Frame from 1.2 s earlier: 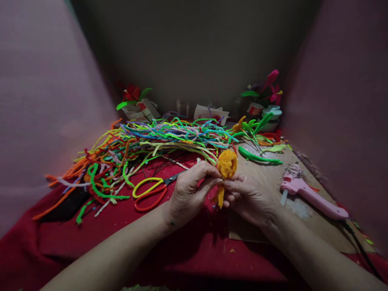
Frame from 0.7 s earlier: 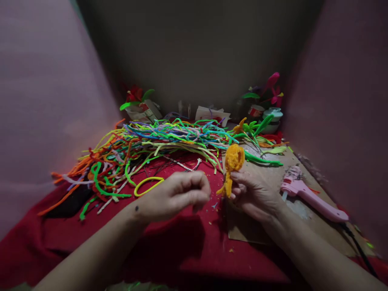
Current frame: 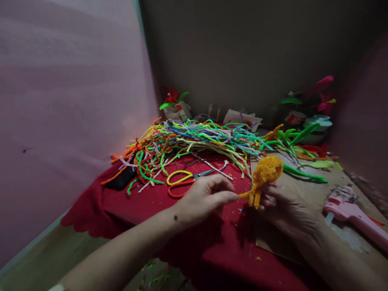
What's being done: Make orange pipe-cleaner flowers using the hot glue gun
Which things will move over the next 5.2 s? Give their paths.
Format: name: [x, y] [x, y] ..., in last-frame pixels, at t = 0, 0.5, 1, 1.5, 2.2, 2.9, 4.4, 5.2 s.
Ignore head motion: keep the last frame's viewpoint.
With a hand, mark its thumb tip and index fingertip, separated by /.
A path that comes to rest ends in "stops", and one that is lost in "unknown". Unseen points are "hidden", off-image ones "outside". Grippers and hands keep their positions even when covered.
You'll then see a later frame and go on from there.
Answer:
orange pipe-cleaner flower: [267, 172] [259, 177] [267, 171] [276, 169] [288, 166] [286, 166] [276, 168] [268, 171]
thin dark stem wire: hidden hidden hidden hidden [248, 191] [245, 185] [251, 203] [253, 209]
left hand: [235, 194]/[232, 195] [244, 198]/[246, 201] [197, 158]/[200, 159] [200, 157]/[201, 160] [238, 197]/[235, 203] [232, 195]/[232, 202] [261, 180]/[261, 178] [261, 182]/[255, 182]
right hand: [262, 186]/[264, 186] [251, 194]/[249, 186] [258, 187]/[262, 188] unknown

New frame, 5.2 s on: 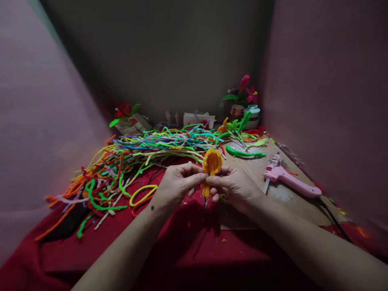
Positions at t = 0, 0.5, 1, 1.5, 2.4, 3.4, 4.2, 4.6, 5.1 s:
orange pipe-cleaner flower: [212, 164] [214, 162] [208, 165] [212, 166] [223, 155] [224, 154] [227, 151] [223, 150] [212, 145]
thin dark stem wire: [206, 202] [207, 200] [202, 205] [203, 207] [198, 212] hidden hidden hidden hidden
left hand: [208, 176]/[206, 177] [211, 175]/[207, 178] [208, 179]/[204, 180] [209, 181]/[209, 183] [209, 175]/[203, 173] [204, 181]/[202, 174] [214, 165]/[217, 160] [211, 165]/[215, 162] [207, 158]/[207, 161]
right hand: [206, 180]/[205, 176] [208, 178]/[205, 175] [203, 181]/[198, 176] [207, 181]/[202, 180] [213, 167]/[210, 167] [213, 164]/[210, 164] [216, 157]/[216, 156] [214, 159]/[214, 154] [228, 149]/[224, 162]

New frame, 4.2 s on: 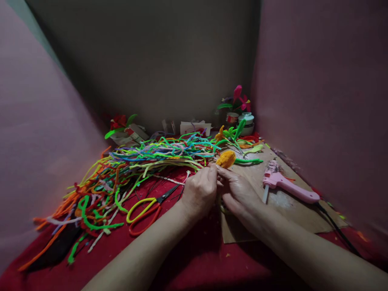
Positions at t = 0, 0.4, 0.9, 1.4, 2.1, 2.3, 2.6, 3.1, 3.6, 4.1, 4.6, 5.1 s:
orange pipe-cleaner flower: [226, 160] [222, 160] [211, 155] [205, 159] [203, 161] [207, 165] [207, 165] [206, 164] [216, 170] [217, 169] [219, 170] [215, 170]
small perforated thread spool: [225, 204] [225, 204] [225, 204] [224, 204] [215, 190] [210, 194] [209, 197] hidden hidden hidden hidden hidden
left hand: [214, 175]/[216, 169] [211, 176]/[214, 172] [206, 169]/[207, 171] [201, 174]/[200, 176] [201, 176]/[201, 178] [206, 179]/[207, 183] [207, 181]/[208, 185] [205, 178]/[208, 183] [212, 183]/[212, 188] [212, 183]/[210, 189] [212, 184]/[211, 192] [211, 182]/[210, 189]
right hand: [215, 167]/[215, 166] [213, 169]/[213, 165] [226, 158]/[223, 172] [225, 212]/[215, 187] [216, 194]/[217, 169] [211, 198]/[211, 173] [215, 196]/[205, 192] [218, 186]/[214, 192] [211, 183]/[208, 187] [214, 185]/[209, 187] [215, 185]/[211, 182] [216, 189]/[211, 191]

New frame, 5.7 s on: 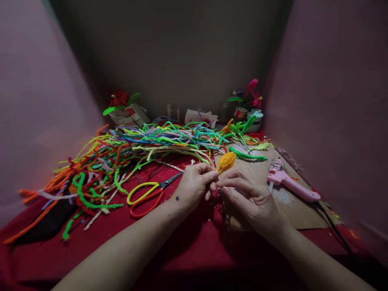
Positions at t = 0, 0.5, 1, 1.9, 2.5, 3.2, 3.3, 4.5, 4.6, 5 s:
orange pipe-cleaner flower: [226, 162] [229, 165] [234, 166] [239, 167] [239, 166] [239, 165] [239, 165] [243, 169] [243, 167] [239, 161]
left hand: [222, 172]/[218, 177] [224, 175]/[221, 181] [228, 178]/[226, 183] [232, 179]/[228, 178] [225, 183]/[227, 168] [224, 183]/[232, 177] [224, 180]/[230, 178] [232, 183]/[232, 191] [231, 179]/[232, 187] [227, 181]/[228, 180]
right hand: [226, 189]/[216, 189] [229, 182]/[225, 184] [227, 177]/[225, 181] [228, 180]/[224, 177] [229, 176]/[229, 171] [229, 175]/[228, 171] [228, 175]/[226, 171] [232, 179]/[227, 176] [231, 176]/[229, 174] [228, 176]/[229, 167]

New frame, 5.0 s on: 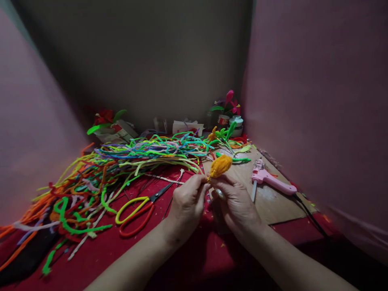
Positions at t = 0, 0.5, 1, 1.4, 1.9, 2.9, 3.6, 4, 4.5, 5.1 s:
orange pipe-cleaner flower: [220, 167] [217, 163] [217, 162] [212, 162] [211, 158] [203, 151] [206, 157] [210, 157] stops
small perforated thread spool: [218, 194] [220, 191] [217, 189] [211, 190] hidden hidden hidden hidden hidden hidden
left hand: [211, 186]/[213, 185] [212, 183]/[208, 188] [211, 181]/[209, 187] [205, 181]/[209, 185] [205, 178]/[204, 187] [198, 171]/[198, 177] [200, 172]/[199, 179] [203, 177]/[204, 179] [201, 173]/[203, 177] [202, 177]/[204, 184]
right hand: [211, 181]/[212, 173] [211, 179]/[207, 175] [209, 175]/[207, 171] [205, 175]/[204, 172] [206, 176]/[200, 172] [197, 169]/[194, 165] [199, 172]/[195, 168] [202, 171]/[199, 167] [201, 173]/[198, 169] [202, 171]/[198, 171]

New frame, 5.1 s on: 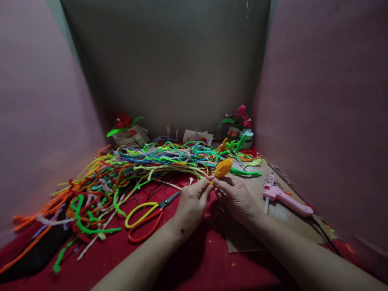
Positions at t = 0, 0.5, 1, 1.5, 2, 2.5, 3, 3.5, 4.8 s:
orange pipe-cleaner flower: [222, 169] [224, 168] [224, 170] [219, 169] [219, 169] [219, 167] [206, 176] [221, 160] [220, 165]
left hand: [215, 188]/[216, 195] [216, 184]/[218, 196] [211, 190]/[215, 196] [211, 184]/[211, 193] [213, 184]/[214, 199] [208, 176]/[208, 176] [199, 162]/[205, 167] [218, 186]/[215, 178] [211, 180]/[211, 188]
right hand: [215, 182]/[212, 181] [217, 180]/[209, 180] [215, 182]/[210, 184] [213, 185]/[208, 185] [213, 184]/[205, 183] [214, 180]/[211, 183] [206, 195]/[212, 204] [215, 171]/[212, 174] [211, 183]/[209, 180]

